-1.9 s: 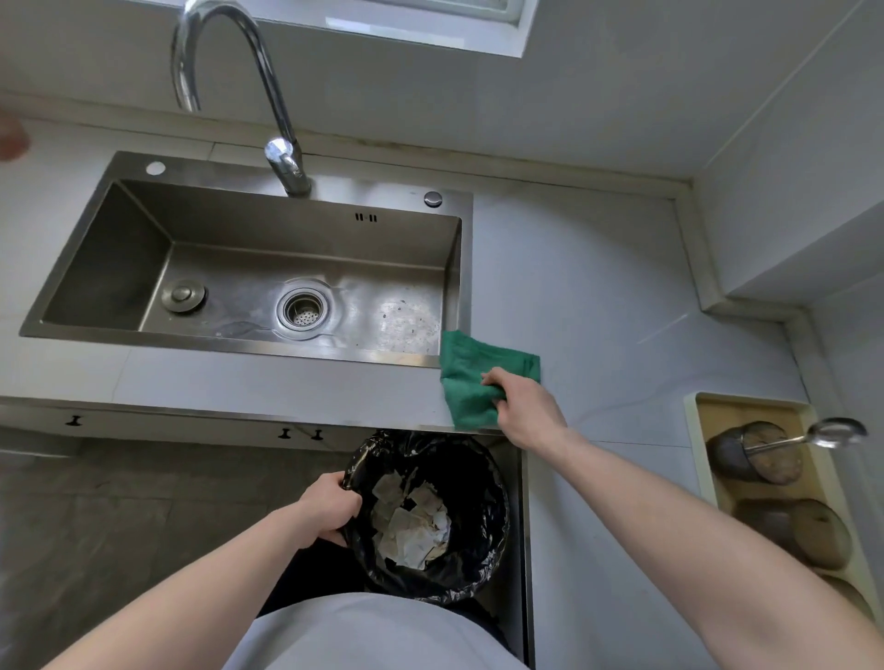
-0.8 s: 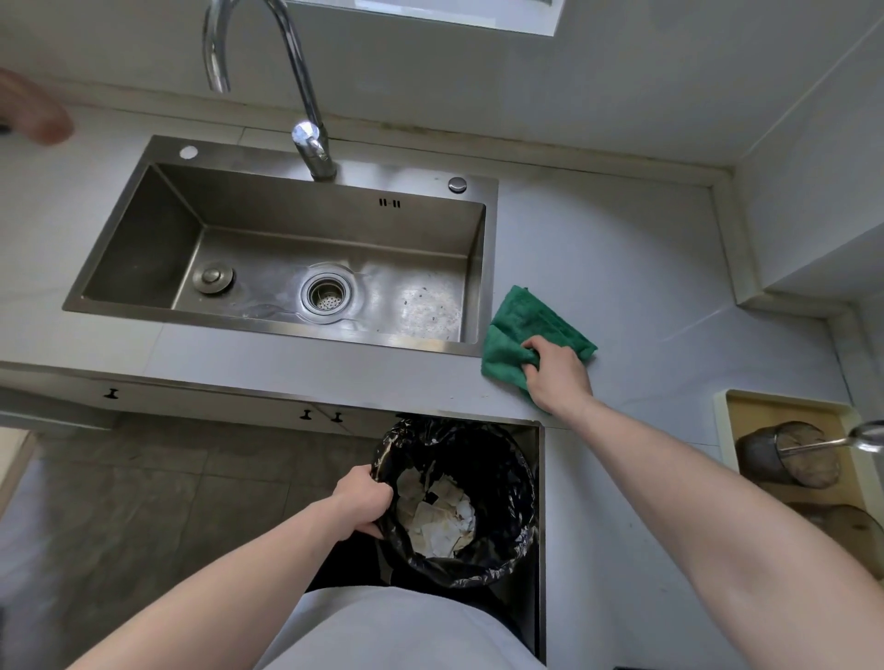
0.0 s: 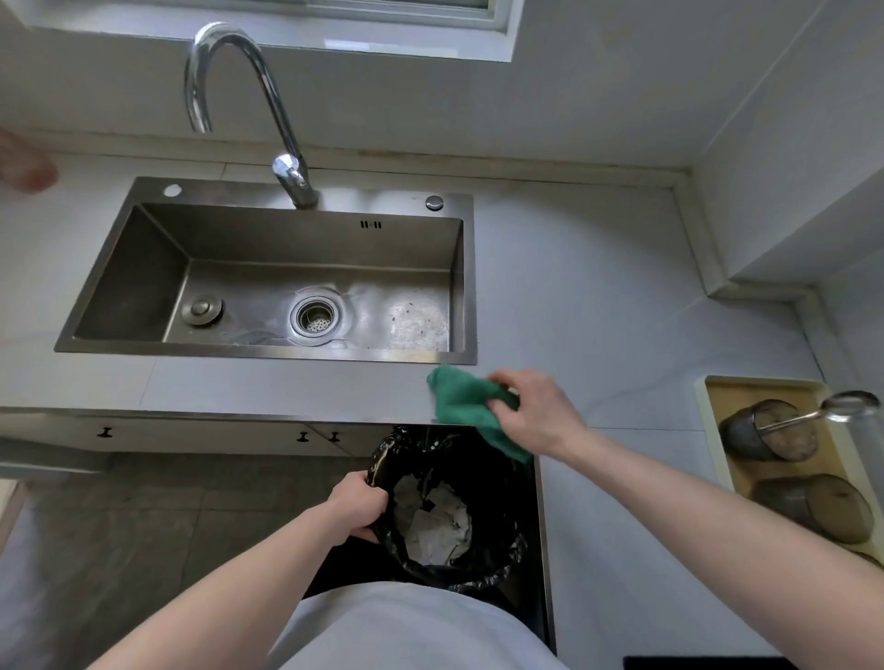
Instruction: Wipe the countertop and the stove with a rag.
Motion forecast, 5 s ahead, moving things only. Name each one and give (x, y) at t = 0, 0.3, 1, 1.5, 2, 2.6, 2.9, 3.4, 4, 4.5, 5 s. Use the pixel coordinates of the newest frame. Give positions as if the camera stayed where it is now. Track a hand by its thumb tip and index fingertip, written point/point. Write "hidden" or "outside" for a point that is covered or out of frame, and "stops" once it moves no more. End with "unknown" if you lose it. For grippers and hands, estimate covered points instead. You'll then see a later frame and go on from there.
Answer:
green rag: (472, 405) (510, 318) (476, 382) (453, 454) (642, 521) (666, 522) (644, 513) (493, 493) (487, 345) (556, 405) (604, 507)
trash bin with black liner: (447, 508) (449, 507) (435, 508) (409, 517) (422, 516) (453, 521) (453, 519) (447, 522) (437, 512) (449, 512) (452, 521)
left hand: (374, 504)/(389, 498) (374, 505)/(388, 497) (366, 500)/(380, 489) (352, 486)/(365, 483) (361, 484)/(374, 479) (389, 494)/(401, 486) (392, 489)/(404, 484) (392, 492)/(404, 486) (368, 489)/(386, 483) (384, 487)/(396, 482) (390, 488)/(401, 483)
right hand: (490, 401)/(483, 388) (523, 322)/(524, 312) (474, 413)/(472, 391) (461, 471)/(469, 457) (641, 548)/(664, 543) (650, 546)/(664, 534) (628, 540)/(640, 524) (504, 510)/(509, 498) (499, 373)/(498, 352) (575, 463)/(558, 429) (623, 551)/(625, 523)

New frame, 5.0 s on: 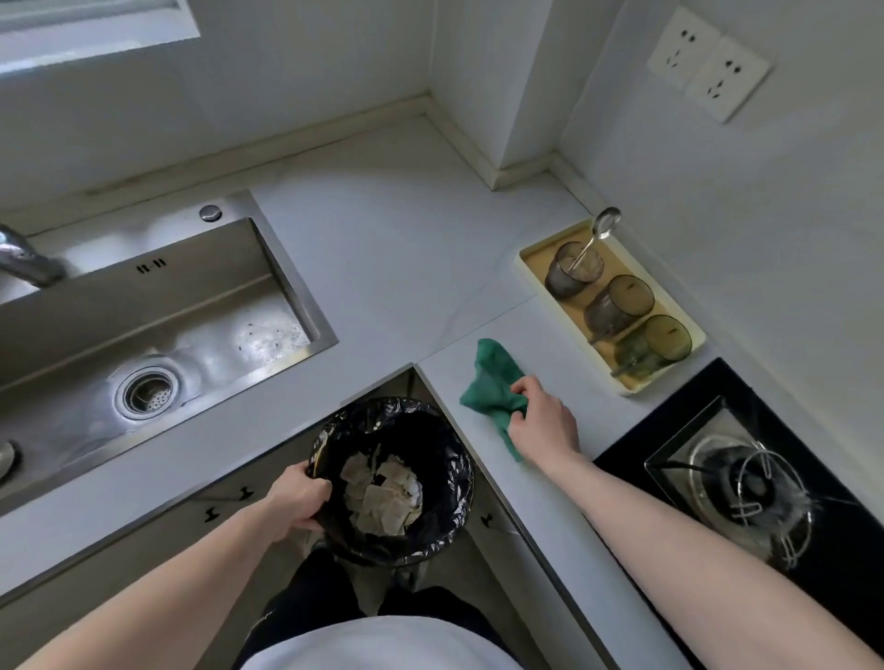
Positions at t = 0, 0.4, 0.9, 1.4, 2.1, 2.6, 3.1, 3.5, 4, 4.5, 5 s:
green rag: (496, 390) (551, 358) (482, 410) (515, 422) (453, 587) (636, 578) outside outside outside outside outside
trash bin with black liner: (391, 482) (395, 488) (404, 499) (412, 514) (415, 582) (466, 624) outside outside outside outside outside
left hand: (319, 493)/(329, 483) (323, 497)/(334, 483) (335, 505)/(343, 495) (340, 516)/(352, 501) (353, 559)/(370, 548) (393, 609)/(409, 595) outside outside outside outside outside
right hand: (524, 412)/(515, 391) (560, 386)/(563, 366) (492, 446)/(489, 427) (529, 449)/(535, 432) (494, 617)/(478, 569) (666, 632)/(659, 582) outside outside outside outside outside

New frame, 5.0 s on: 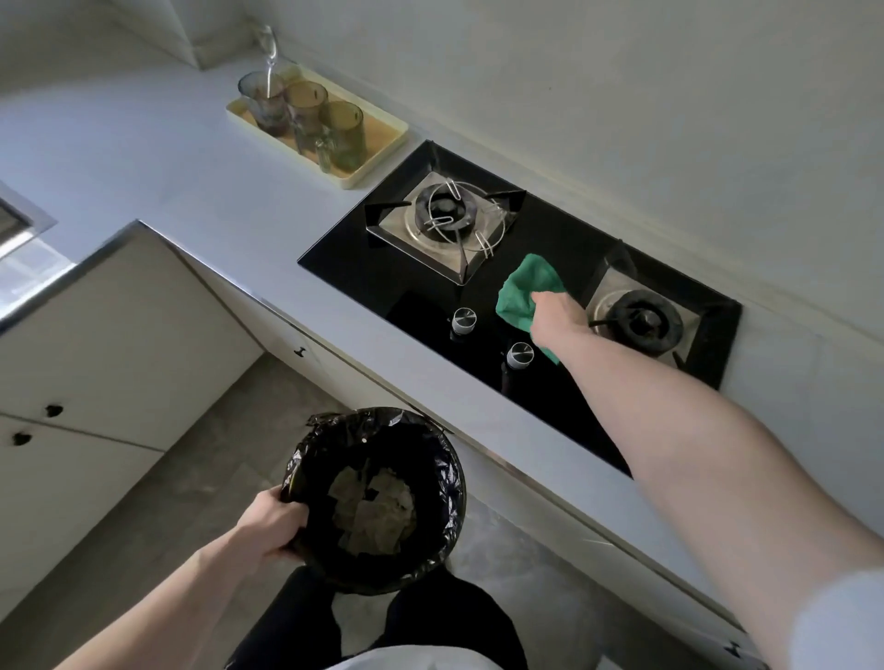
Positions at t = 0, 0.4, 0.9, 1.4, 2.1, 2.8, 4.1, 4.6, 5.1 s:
green rag: (529, 294) (521, 310) (539, 338) (547, 402) (535, 352) (530, 332) (600, 398) (567, 392) (414, 441)
trash bin with black liner: (374, 500) (379, 500) (371, 503) (376, 506) (375, 509) (371, 509) (369, 523) (380, 495) (366, 493)
left hand: (299, 524)/(311, 510) (301, 517)/(313, 505) (290, 505)/(307, 494) (296, 509)/(313, 495) (297, 521)/(310, 511) (287, 525)/(303, 516) (289, 533)/(304, 523) (301, 506)/(316, 500) (298, 480)/(311, 478)
right hand: (543, 328)/(534, 304) (546, 354)/(527, 340) (547, 375)/(548, 360) (566, 442)/(559, 414) (553, 382)/(552, 361) (547, 356)/(546, 345) (619, 427)/(619, 410) (556, 432)/(563, 409) (426, 463)/(421, 436)

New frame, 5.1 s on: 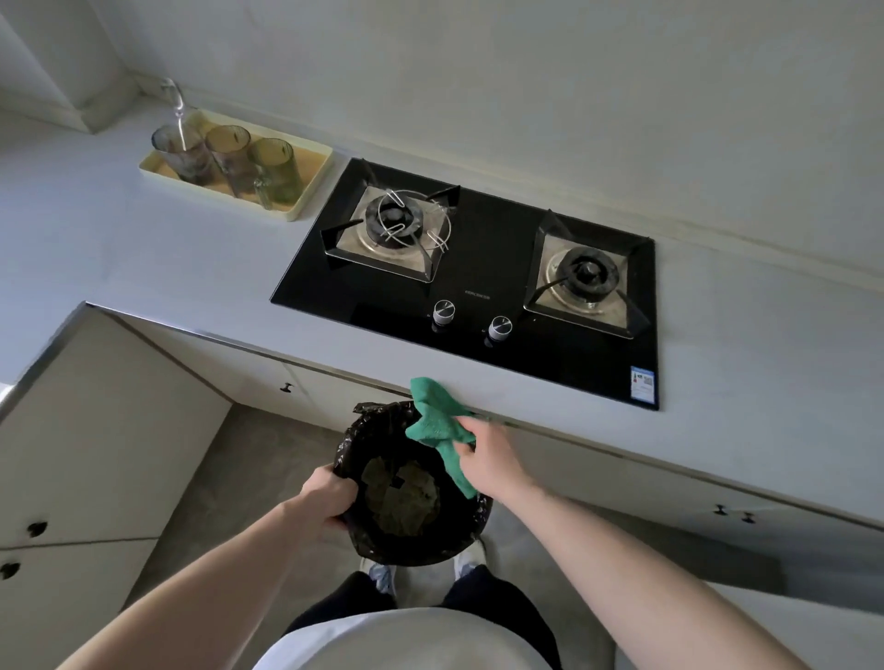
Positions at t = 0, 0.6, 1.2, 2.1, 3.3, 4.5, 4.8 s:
green rag: (441, 426) (615, 406) (612, 373) (737, 419) (668, 423) (674, 448) (739, 445)
trash bin with black liner: (410, 485) (459, 499) (544, 516) (556, 517) (571, 521) (610, 533) (630, 535)
left hand: (347, 494)/(357, 489) (392, 509)/(403, 503) (490, 548)/(494, 531) (492, 519)/(499, 517) (507, 516)/(516, 513) (550, 537)/(557, 526) (572, 541)/(576, 530)
right hand: (457, 440)/(444, 419) (633, 429)/(629, 397) (635, 406)/(614, 375) (756, 443)/(753, 416) (675, 449)/(661, 440) (686, 476)/(667, 451) (763, 453)/(747, 438)

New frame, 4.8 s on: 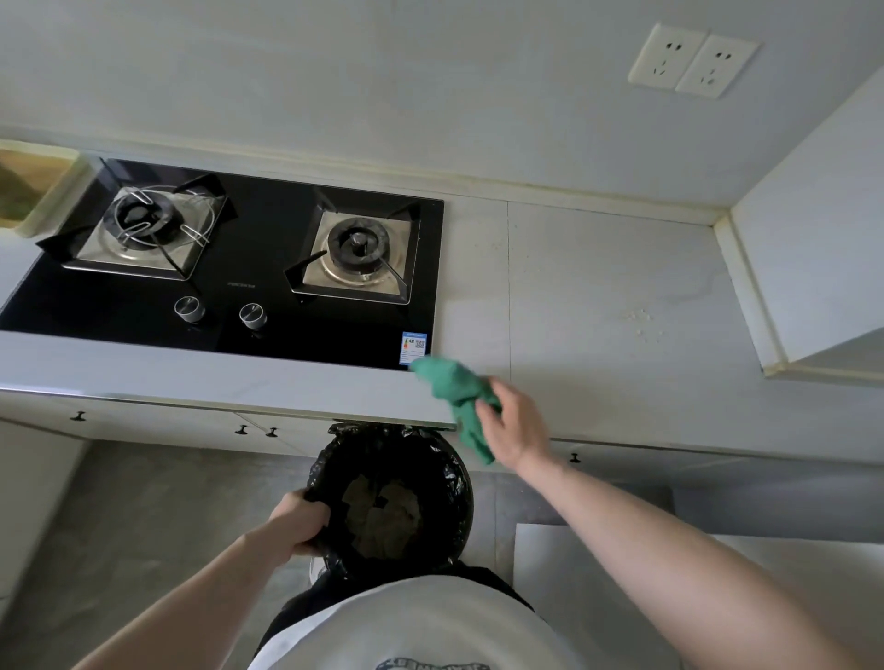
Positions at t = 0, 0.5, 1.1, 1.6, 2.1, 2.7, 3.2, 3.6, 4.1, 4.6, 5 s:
green rag: (460, 395) (609, 385) (487, 360) (635, 329) (566, 316) (466, 354) (410, 474) (451, 340) (480, 315) (458, 351) (413, 456)
trash bin with black liner: (389, 504) (409, 503) (413, 502) (410, 505) (419, 506) (420, 504) (410, 507) (411, 503) (408, 504) (410, 503) (407, 510)
left hand: (316, 524)/(330, 512) (338, 526)/(352, 515) (342, 527)/(353, 512) (337, 520)/(353, 507) (351, 530)/(363, 514) (346, 529)/(362, 512) (340, 525)/(356, 508) (336, 530)/(353, 513) stops
right hand: (481, 398)/(469, 387) (609, 405)/(605, 391) (511, 378)/(503, 350) (644, 344)/(648, 327) (563, 339)/(559, 320) (479, 383)/(465, 360) (435, 474)/(409, 462) (470, 344)/(460, 333) (491, 332)/(485, 312) (468, 375)/(456, 355) (433, 466)/(413, 452)

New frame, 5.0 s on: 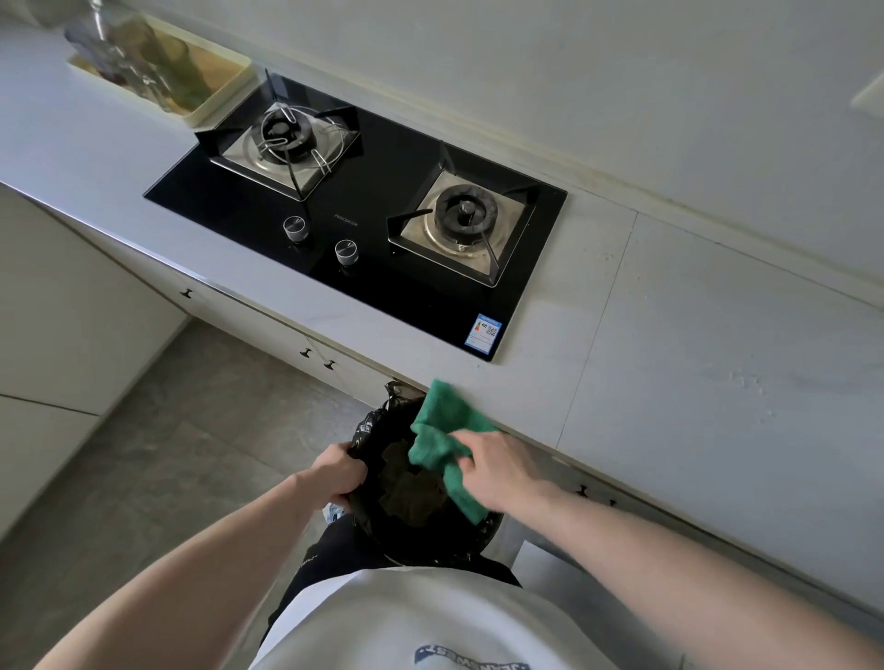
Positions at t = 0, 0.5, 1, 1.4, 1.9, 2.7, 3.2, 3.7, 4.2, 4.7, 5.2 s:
green rag: (446, 437) (495, 343) (483, 353) (414, 429) (465, 360) (550, 353) (580, 383) (561, 391) (656, 418) (690, 436) (798, 418)
trash bin with black liner: (423, 483) (419, 476) (411, 471) (403, 476) (410, 472) (419, 480) (423, 482) (426, 483) (460, 500) stops
left hand: (349, 477)/(370, 467) (339, 481)/(361, 469) (330, 478)/(353, 467) (332, 479)/(350, 470) (331, 481)/(352, 468) (343, 484)/(359, 474) (347, 485)/(365, 472) (355, 483)/(369, 472) (389, 481)/(407, 475) (394, 483)/(413, 473) (391, 487)/(406, 471)
right hand: (462, 453)/(447, 433) (512, 350)/(508, 345) (475, 384)/(480, 357) (441, 452)/(424, 432) (471, 376)/(475, 363) (555, 351)/(572, 347) (552, 393)/(586, 361) (544, 415)/(544, 390) (660, 433)/(665, 417) (666, 450)/(678, 431) (802, 434)/(809, 421)

